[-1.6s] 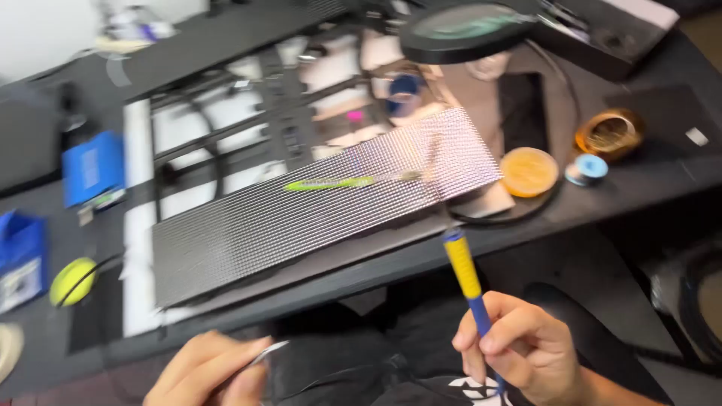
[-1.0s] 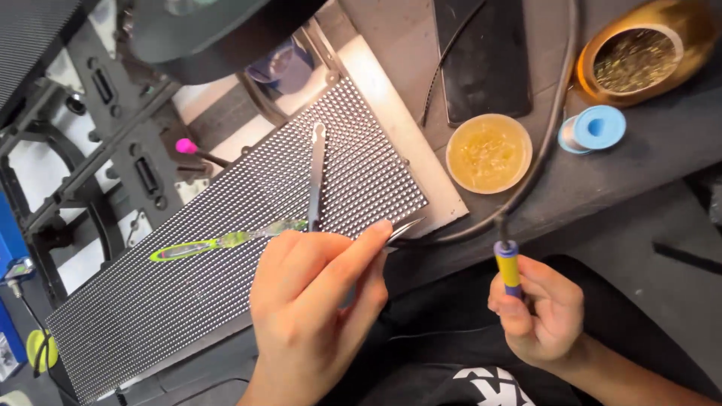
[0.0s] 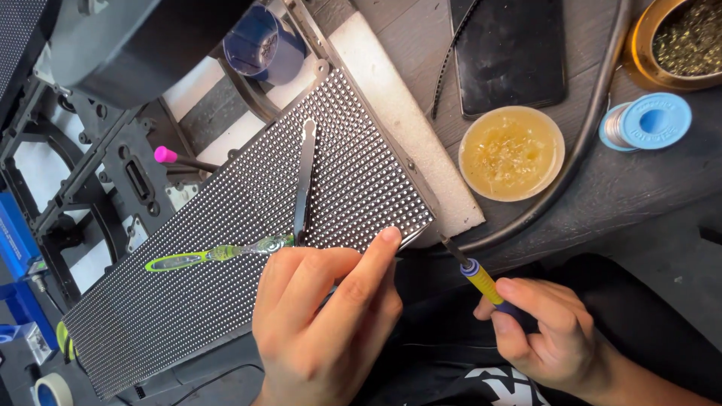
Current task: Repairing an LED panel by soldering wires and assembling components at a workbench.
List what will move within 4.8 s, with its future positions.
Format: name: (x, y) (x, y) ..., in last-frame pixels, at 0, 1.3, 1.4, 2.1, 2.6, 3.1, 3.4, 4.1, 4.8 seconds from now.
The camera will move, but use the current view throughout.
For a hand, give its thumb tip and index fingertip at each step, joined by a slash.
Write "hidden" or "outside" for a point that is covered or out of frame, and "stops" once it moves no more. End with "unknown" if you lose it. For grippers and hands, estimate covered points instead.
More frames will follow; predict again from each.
yellow and blue soldering iron: (487, 288) (479, 285) (479, 285) (475, 280) stops
curved metal tweezers with holes: (397, 247) (381, 246) stops
left hand: (383, 254)/(392, 235) (374, 255)/(377, 229) stops
right hand: (498, 312)/(506, 288) (485, 306)/(495, 287) (483, 305)/(495, 287) stops

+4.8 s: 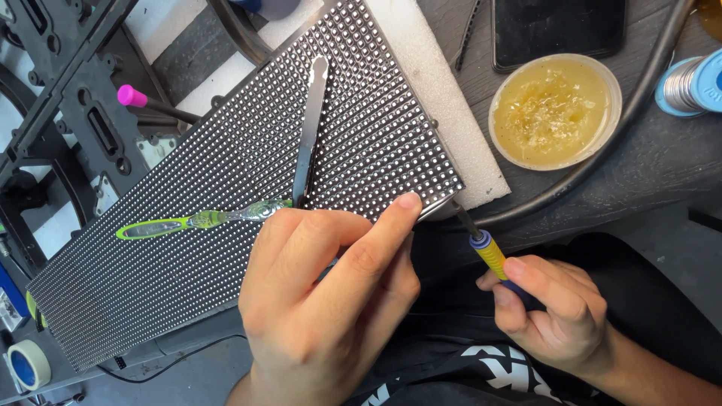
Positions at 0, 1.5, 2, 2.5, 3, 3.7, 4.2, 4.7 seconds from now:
yellow and blue soldering iron: (494, 261) (493, 267) (498, 281) (503, 281) (521, 276) (538, 275) (526, 261) (520, 258)
curved metal tweezers with holes: (415, 220) (415, 224) (416, 225) (410, 231) (385, 263) (361, 253) (251, 284) (342, 181)
left hand: (407, 230)/(410, 203) (407, 230)/(410, 203) (412, 229)/(414, 203) (411, 233)/(410, 203) (371, 308)/(393, 284) (430, 285)/(434, 259) (383, 367)/(375, 305) (443, 213)/(422, 218)
right hand: (497, 287)/(515, 270) (499, 291)/(518, 274) (501, 298)/(522, 274) (505, 301)/(526, 274) (520, 305)/(549, 269) (555, 328)/(557, 251) (547, 311)/(537, 237) (545, 312)/(535, 234)

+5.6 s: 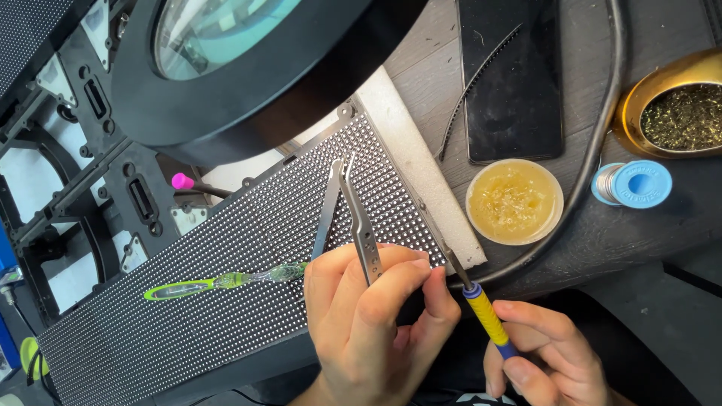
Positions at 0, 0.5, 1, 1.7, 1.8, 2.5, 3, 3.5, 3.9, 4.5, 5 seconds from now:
yellow and blue soldering iron: (491, 323) (490, 325) (484, 329) (484, 322) (483, 320) (473, 321) (471, 328) (478, 326) (474, 326) (479, 322) (479, 319)
right hand: (510, 361)/(499, 303) (508, 366)/(499, 305) (495, 367)/(497, 314) (496, 363)/(500, 306) (493, 362)/(497, 302) (484, 365)/(485, 304) (478, 371)/(485, 309) (487, 370)/(492, 308) (484, 373)/(488, 308) (488, 363)/(492, 303) (487, 360)/(494, 303)

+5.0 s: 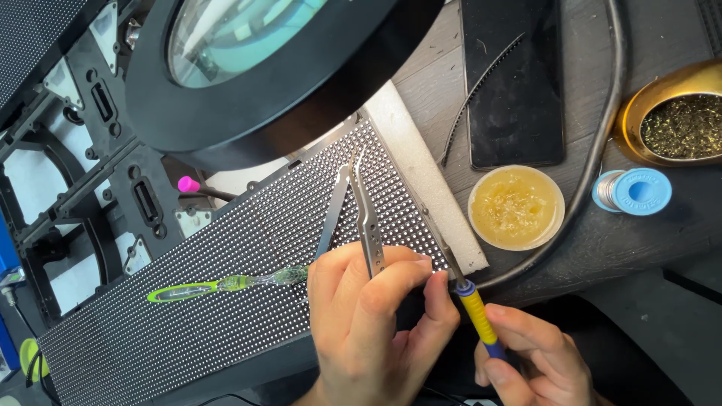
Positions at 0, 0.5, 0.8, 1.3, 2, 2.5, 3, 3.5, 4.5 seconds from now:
yellow and blue soldering iron: (481, 323) (481, 317) (483, 316) (503, 312) (603, 331) outside (486, 398) (466, 336) (454, 325)
curved metal tweezers with holes: (369, 231) (369, 232) (369, 231) (372, 231) (346, 274) outside (378, 353) (426, 263) (384, 244)
left hand: (438, 268)/(421, 268) (440, 268)/(423, 269) (440, 268)/(423, 269) (441, 269)/(428, 269) (413, 316)/(404, 309) outside (388, 361)/(362, 368) (444, 297)/(385, 295) (442, 272)/(424, 256)
right hand: (489, 363)/(496, 307) (490, 358)/(494, 302) (491, 358)/(494, 300) (508, 355)/(520, 295) outside/(576, 371) outside outside (416, 380)/(392, 378) (408, 371)/(383, 373)

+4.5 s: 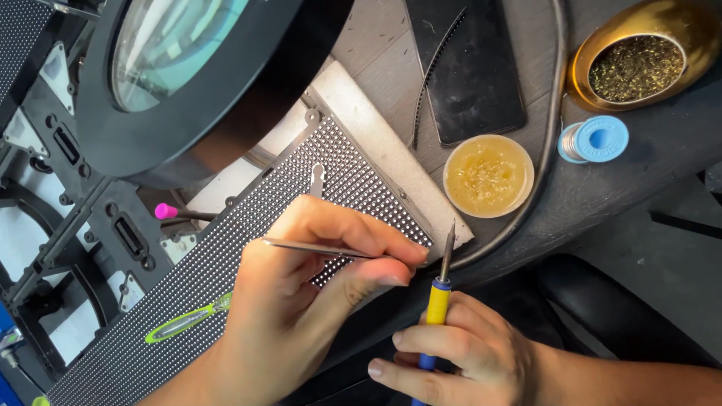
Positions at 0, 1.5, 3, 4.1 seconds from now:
yellow and blue soldering iron: (437, 312) (431, 306) (516, 269) (543, 405)
curved metal tweezers with holes: (338, 251) (349, 231) (353, 236) outside
left hand: (397, 268)/(379, 256) (394, 248)/(378, 241) (400, 258)/(384, 250) outside
right hand: (400, 365)/(375, 372) (394, 365)/(371, 368) (454, 329)/(444, 316) outside

